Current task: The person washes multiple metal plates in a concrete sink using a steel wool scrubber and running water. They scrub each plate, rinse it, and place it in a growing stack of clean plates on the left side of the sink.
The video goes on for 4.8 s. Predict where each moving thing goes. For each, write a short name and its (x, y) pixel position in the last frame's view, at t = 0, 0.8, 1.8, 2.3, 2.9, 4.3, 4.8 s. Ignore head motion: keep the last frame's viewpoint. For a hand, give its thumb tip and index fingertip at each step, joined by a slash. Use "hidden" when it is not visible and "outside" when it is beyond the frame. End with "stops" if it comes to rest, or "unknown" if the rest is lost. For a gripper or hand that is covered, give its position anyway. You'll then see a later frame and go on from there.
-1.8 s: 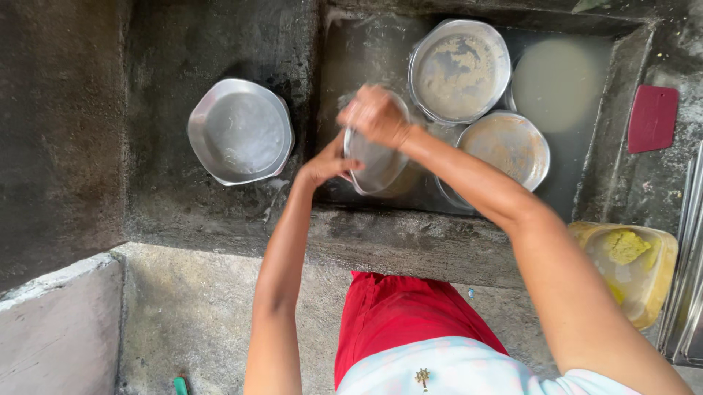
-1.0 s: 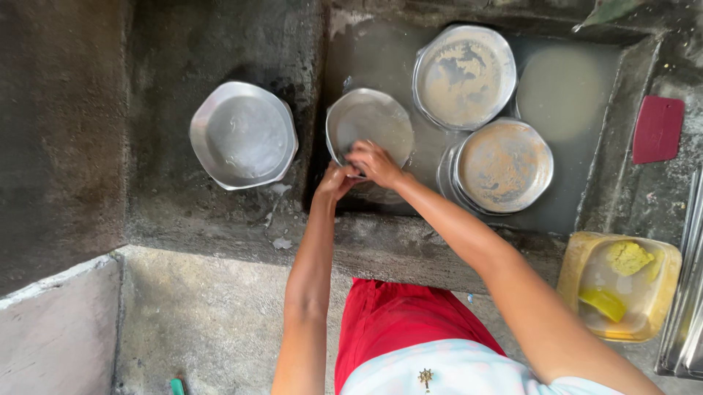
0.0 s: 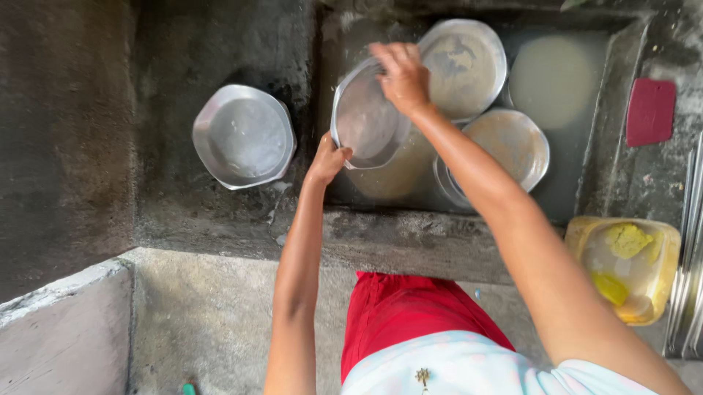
steel wool scrubber: (368, 134) (379, 166) hidden hidden hidden (389, 146) (377, 139)
round metal plate: (370, 114) (248, 120) (241, 125) stops
round metal plate: hidden hidden hidden (388, 155) (395, 141) (365, 144) (364, 138)
left hand: (349, 150)/(352, 131) (228, 153)/(201, 152) (356, 171)/(352, 168) (360, 170)/(351, 161) (365, 169)/(362, 148) (348, 177)/(344, 161) (341, 169)/(337, 147)
right hand: (384, 75)/(376, 60) (373, 153)/(367, 146) (377, 152)/(373, 140) (388, 144)/(388, 131) (383, 118)/(377, 97) (390, 150)/(385, 142) (385, 130)/(377, 122)

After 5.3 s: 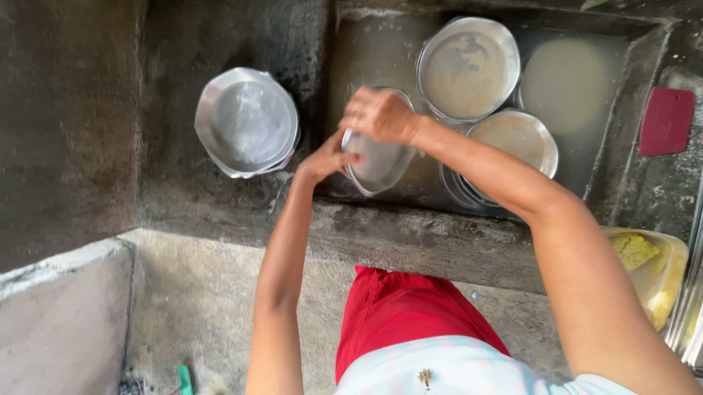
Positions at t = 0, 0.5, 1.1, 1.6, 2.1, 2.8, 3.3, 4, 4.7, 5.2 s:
steel wool scrubber: (371, 126) (353, 115) (396, 147) (316, 66) (378, 142) (434, 147) hidden hidden (388, 140) (394, 123)
round metal plate: (379, 145) (371, 111) (254, 106) (298, 102) (248, 101) (244, 112) stops
round metal plate: hidden hidden hidden hidden hidden hidden hidden hidden (378, 126) (392, 135)
left hand: (360, 165)/(354, 130) (354, 153)/(345, 114) (245, 143)/(223, 137) (267, 134)/(250, 114) (226, 134)/(203, 122) (302, 129)/(289, 117) (353, 155)/(352, 150) (359, 148)/(352, 143) (359, 157)/(351, 128) (376, 156)/(371, 117)
right hand: (362, 112)/(347, 111) (357, 122)/(353, 102) (389, 130)/(388, 119) (332, 74)/(330, 63) (368, 130)/(363, 120) (431, 130)/(434, 123) (399, 138)/(401, 133) (375, 132)/(377, 117) (393, 140)/(386, 130) (390, 96)/(378, 87)

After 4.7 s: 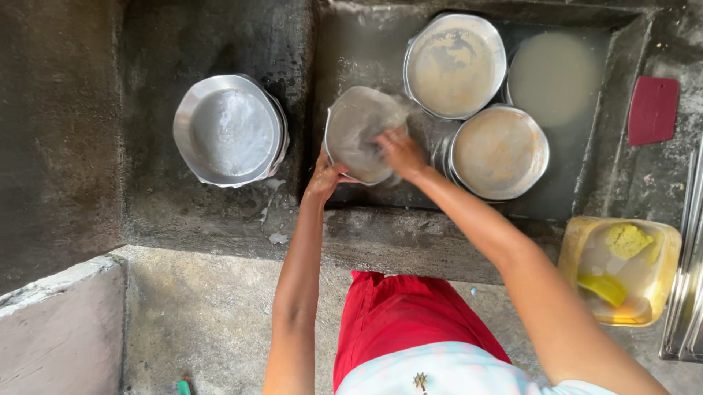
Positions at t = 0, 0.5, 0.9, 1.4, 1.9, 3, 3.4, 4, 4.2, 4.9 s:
steel wool scrubber: (377, 146) (381, 130) (385, 115) (367, 162) (384, 92) (388, 98) (413, 153) (501, 97) (501, 89) (494, 93)
round metal plate: (366, 135) (381, 144) (371, 141) (366, 134) (376, 132) (360, 124) (268, 107) (226, 116) stops
left hand: (348, 166)/(338, 137) (365, 164)/(357, 126) (350, 168)/(347, 142) (345, 168)/(344, 144) (357, 170)/(348, 136) (339, 171)/(332, 134) (260, 154)/(232, 152) (252, 132)/(216, 128) (393, 110)/(379, 93) (424, 94)/(405, 87)
right hand: (382, 146)/(374, 136) (375, 106)/(363, 97) (387, 127)/(396, 100) (376, 169)/(368, 163) (380, 96)/(367, 78) (389, 100)/(394, 79) (412, 142)/(406, 121) (497, 78)/(514, 71) (496, 75)/(507, 68) (488, 79)/(496, 71)

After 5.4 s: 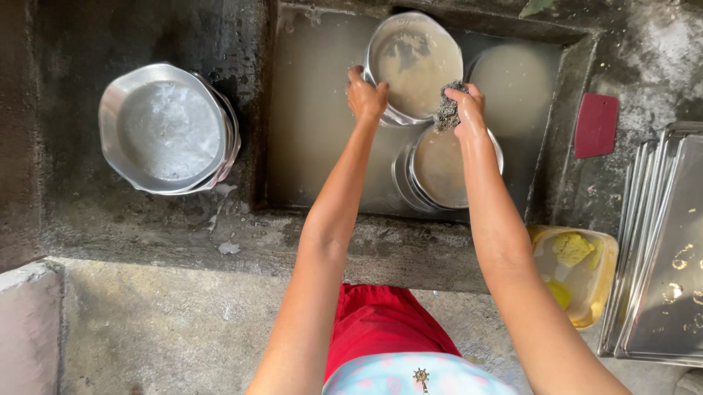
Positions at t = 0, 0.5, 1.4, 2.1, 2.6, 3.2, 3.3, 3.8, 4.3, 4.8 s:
steel wool scrubber: (449, 106) (381, 159) (310, 128) (345, 146) (344, 135) (343, 120) (302, 137) (318, 116) (337, 92) (321, 163)
round metal plate: (415, 67) (321, 146) (318, 139) (325, 136) (330, 150) (334, 152) (335, 147) (337, 136) (313, 134) (151, 108)
left hand: (384, 85)/(357, 68) (296, 166)/(288, 156) (298, 170)/(282, 156) (311, 173)/(301, 153) (320, 173)/(311, 131) (315, 183)/(312, 165) (315, 179)/(314, 165) (311, 167)/(306, 134) (292, 167)/(280, 120) (142, 157)/(101, 157)
right hand: (447, 90)/(452, 83) (372, 153)/(384, 137) (310, 136)/(316, 120) (340, 153)/(340, 137) (329, 114)/(317, 98) (337, 129)/(340, 118) (310, 143)/(310, 131) (328, 103)/(309, 90) (333, 95)/(325, 76) (314, 151)/(313, 132)

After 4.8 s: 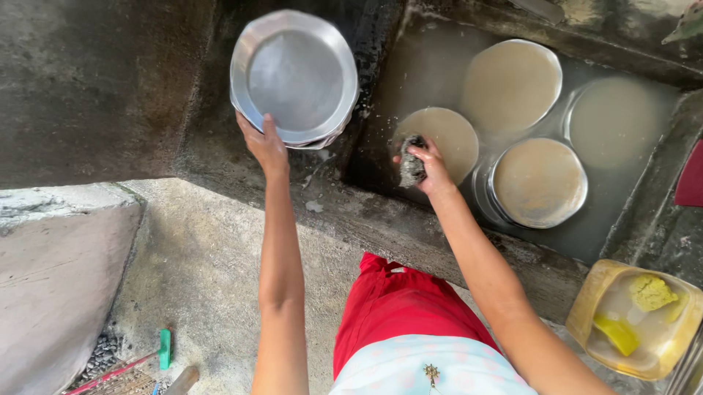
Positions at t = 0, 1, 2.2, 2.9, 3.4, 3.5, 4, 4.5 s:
steel wool scrubber: (412, 161) hidden hidden (402, 142) (403, 150) (430, 152) (438, 104) (397, 139)
round metal plate: (294, 77) (296, 99) (296, 99) (296, 99) (296, 99) (296, 99) (296, 99) hidden
round metal plate: (437, 148) hidden (433, 144) (428, 151) (422, 125) (419, 133) (423, 143) (313, 86)
left hand: (271, 116)/(239, 109) (381, 176)/(375, 159) (401, 172)/(403, 134) (397, 175)/(397, 160) (393, 167)/(395, 145) (388, 165)/(389, 139) (401, 168)/(401, 123) (296, 130)/(267, 107)
right hand: (410, 149)/(411, 132) (424, 141)/(429, 131) (440, 114)/(437, 97) (411, 148)/(417, 136) (407, 158)/(407, 148) (428, 157)/(425, 150) (432, 105)/(428, 93) (391, 126)/(390, 112)

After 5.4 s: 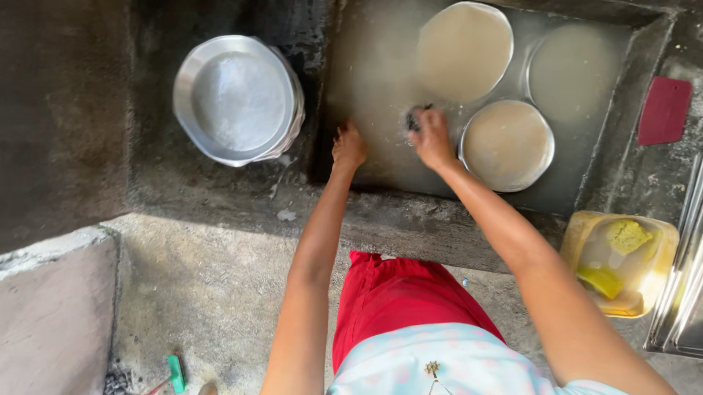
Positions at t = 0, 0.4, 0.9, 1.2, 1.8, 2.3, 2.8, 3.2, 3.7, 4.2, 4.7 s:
steel wool scrubber: (415, 120) (412, 117) (408, 113) (406, 110) (406, 109) (406, 109) (406, 127) (377, 148) (379, 141) (382, 132) (367, 136)
round metal plate: hidden hidden (391, 125) (385, 123) (396, 122) (382, 124) (382, 126) (380, 115) (392, 111) (306, 58) (226, 91)
left hand: (359, 141)/(352, 126) (353, 155)/(350, 139) (366, 151)/(365, 133) (362, 151)/(360, 126) (367, 147)/(367, 118) (362, 154)/(352, 120) (367, 160)/(359, 134) (359, 150)/(361, 128) (364, 145)/(363, 114) (285, 120)/(248, 110) (196, 131)/(167, 124)
right hand: (417, 133)/(421, 116) (385, 131)/(389, 115) (370, 116)/(370, 98) (400, 122)/(402, 105) (388, 88)/(375, 71) (402, 106)/(416, 79) (403, 122)/(409, 110) (384, 140)/(377, 134) (407, 74)/(403, 54) (378, 122)/(385, 111) (371, 119)/(370, 108)

